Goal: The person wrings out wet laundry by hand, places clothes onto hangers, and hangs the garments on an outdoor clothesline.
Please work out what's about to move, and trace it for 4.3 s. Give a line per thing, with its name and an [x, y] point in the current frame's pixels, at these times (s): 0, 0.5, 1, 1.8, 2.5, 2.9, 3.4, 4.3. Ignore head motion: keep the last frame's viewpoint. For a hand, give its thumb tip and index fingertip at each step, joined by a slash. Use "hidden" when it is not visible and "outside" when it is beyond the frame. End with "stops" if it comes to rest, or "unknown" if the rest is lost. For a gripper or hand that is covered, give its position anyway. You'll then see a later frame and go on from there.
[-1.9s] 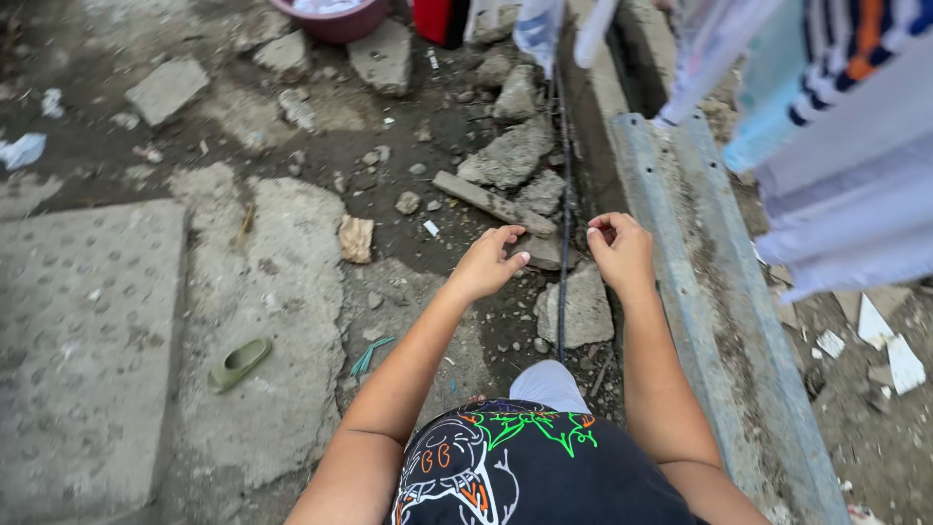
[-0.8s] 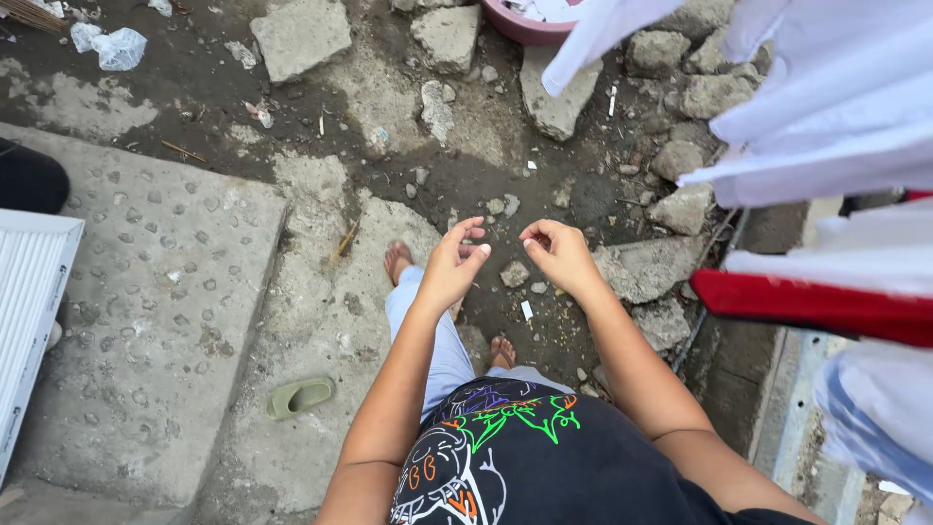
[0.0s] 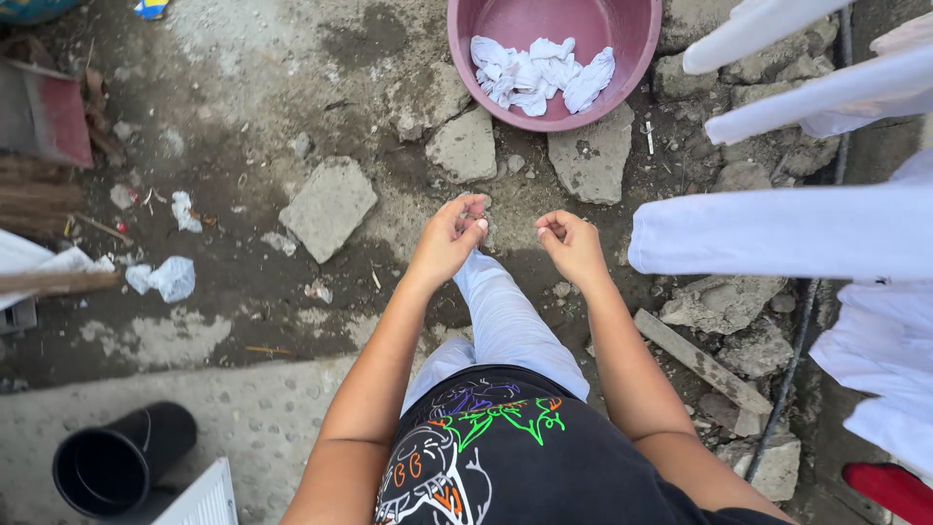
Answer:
white T-shirt with pink print: [589, 80] [589, 80] [589, 80] [589, 80] [649, 163] [595, 112] outside outside
left hand: [481, 228]/[481, 201] [522, 158]/[526, 136] [506, 70]/[522, 62] [573, 104]/[594, 105] [606, 115]/[625, 126] [536, 62]/[554, 72] outside outside
right hand: [542, 231]/[540, 226] [565, 198]/[566, 192] [530, 127]/[539, 125] [560, 107]/[570, 110] [555, 127]/[560, 129] [550, 113]/[553, 105] [467, 76]/[498, 40] outside

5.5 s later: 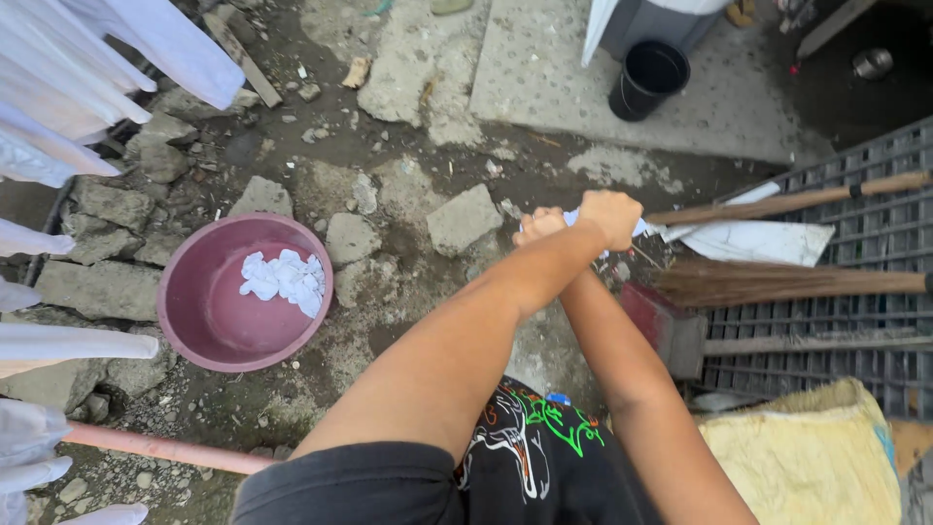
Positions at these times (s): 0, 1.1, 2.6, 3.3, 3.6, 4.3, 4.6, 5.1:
white T-shirt with pink print: [586, 225] [505, 194] [302, 345] [294, 325] [319, 317] [422, 256] [508, 231] [565, 242]
left hand: [621, 239]/[624, 224] [524, 159]/[518, 158] [241, 345]/[250, 336] [244, 325]/[254, 311] [299, 309]/[304, 300] [368, 236]/[368, 222] [457, 183]/[453, 179] [605, 175]/[596, 114]
right hand: [525, 256]/[530, 246] [501, 253]/[484, 258] [325, 300]/[289, 300] [306, 258]/[310, 261] [308, 251]/[312, 257] [478, 194]/[478, 197] [569, 208]/[570, 190] [627, 168]/[601, 157]

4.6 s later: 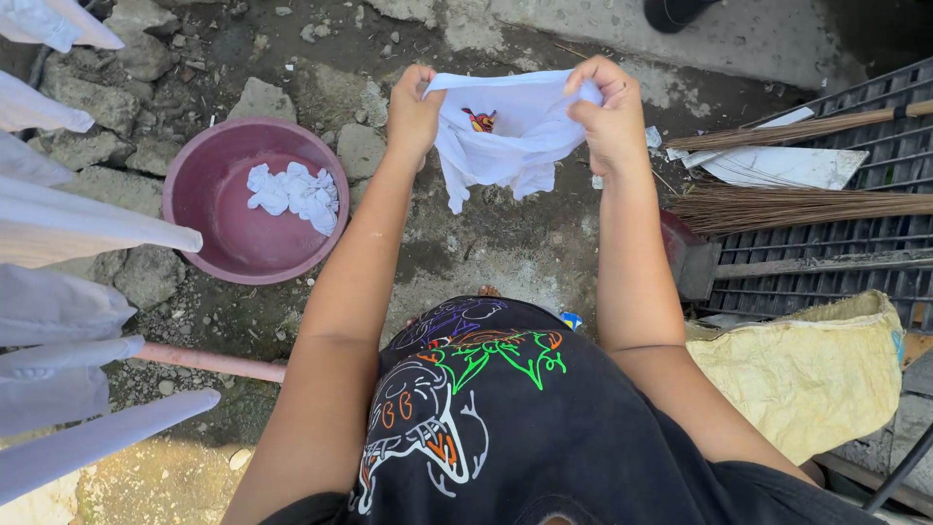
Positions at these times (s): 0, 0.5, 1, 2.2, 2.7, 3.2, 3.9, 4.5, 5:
white T-shirt with pink print: [503, 134] [557, 138] [558, 85] [309, 167] [305, 68] [266, 61] [308, 116] [337, 271] outside
left hand: [442, 86]/[438, 82] [607, 69]/outside outside [227, 198]/[182, 154] [151, 173]/[80, 136] [68, 85]/outside [148, 130]/[81, 85] [198, 301]/[117, 252] [156, 523]/outside
right hand: [566, 108]/[570, 87] [628, 62]/[605, 47] [564, 126]/[571, 80] [353, 94]/[286, 51] outside outside outside [335, 123]/[263, 109] [73, 519]/[87, 487]

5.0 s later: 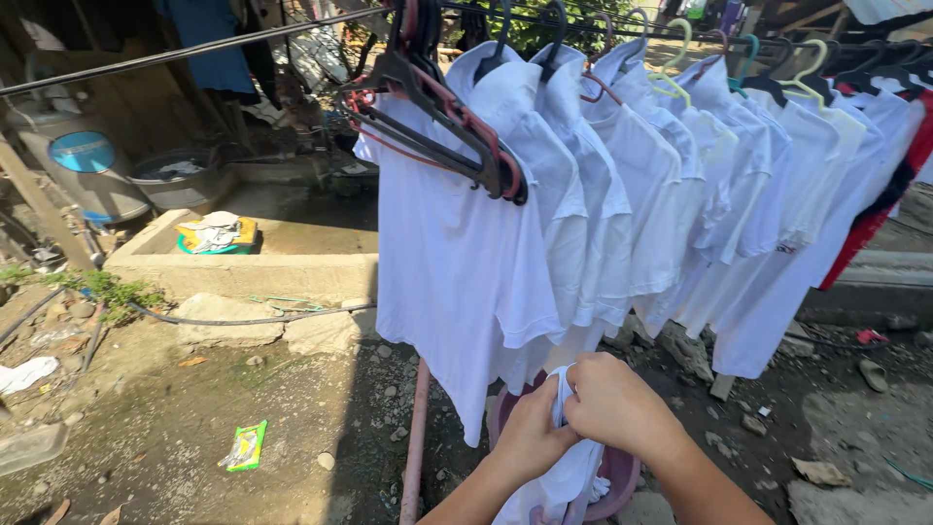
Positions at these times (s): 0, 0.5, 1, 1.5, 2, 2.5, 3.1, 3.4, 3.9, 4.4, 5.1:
white T-shirt with pink print: [554, 474] [470, 346] [430, 338] [504, 355] [647, 432] [737, 463] [761, 523] outside outside [755, 522] outside
black plastic hanger: [423, 99] [423, 99] [449, 34] [553, 113] [775, 256] outside outside [883, 495] [927, 507] [823, 456] outside
left hand: [591, 427]/[581, 370] [485, 262]/[476, 250] [436, 220]/[429, 215] [521, 262]/[520, 254] [693, 331]/[683, 313] [711, 331]/[735, 305] [713, 371]/[762, 375] [774, 420]/[826, 415] [856, 451]/[869, 426] [767, 418]/[776, 398] [860, 439]/[864, 405]
right hand: [581, 396]/[584, 397] [498, 142]/[505, 113] [511, 108]/[510, 87] [617, 213]/[615, 222] [741, 364]/[757, 371] outside outside outside outside outside outside

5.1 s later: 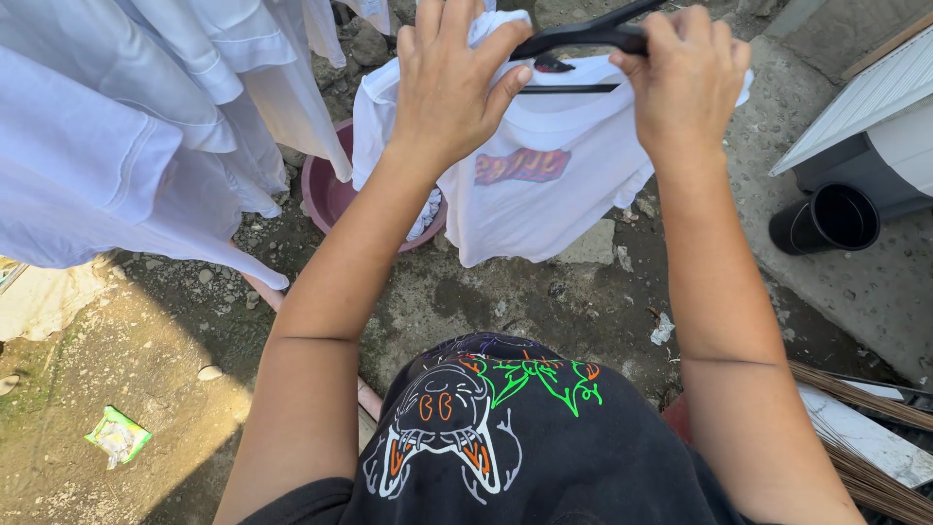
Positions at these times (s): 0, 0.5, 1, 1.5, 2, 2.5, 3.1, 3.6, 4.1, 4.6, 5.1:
white T-shirt with pink print: [539, 168] [531, 165] [455, 216] [75, 311] outside outside outside hidden hidden hidden hidden
black plastic hanger: [583, 44] [567, 29] [419, 121] hidden hidden hidden hidden hidden hidden hidden hidden
left hand: [531, 72]/[522, 30] [474, 94]/[439, 71] [409, 148]/[380, 124] outside unknown
right hand: [613, 65]/[642, 43] [594, 49]/[626, 30] [475, 112]/[507, 88] [12, 27]/outside unknown

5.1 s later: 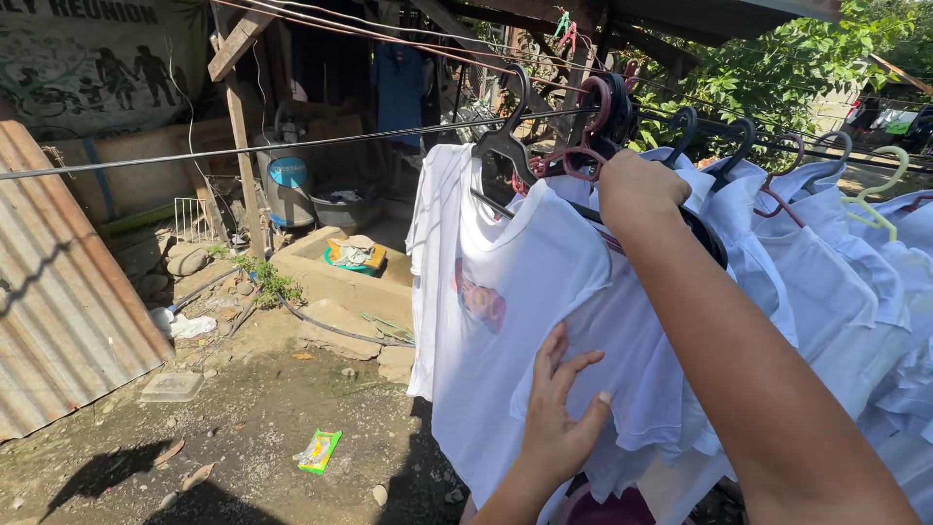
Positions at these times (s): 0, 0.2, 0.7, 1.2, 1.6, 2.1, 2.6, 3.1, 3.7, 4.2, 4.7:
bunch of pink and black hangers: [595, 163] [614, 156] [795, 97] [545, 215] [432, 132] [389, 182] hidden hidden hidden hidden hidden
left hand: [604, 399]/[598, 358] [604, 398]/[601, 359] [625, 338]/[622, 297] [530, 229]/[534, 230] [404, 149]/[403, 155] [358, 171]/[369, 175] [474, 384]/[497, 375] outside outside outside outside
right hand: [622, 197]/[628, 182] [648, 169]/[661, 154] [849, 160]/[864, 141] [572, 244]/[593, 226] [436, 121]/[449, 143] [390, 139]/[413, 134] unknown

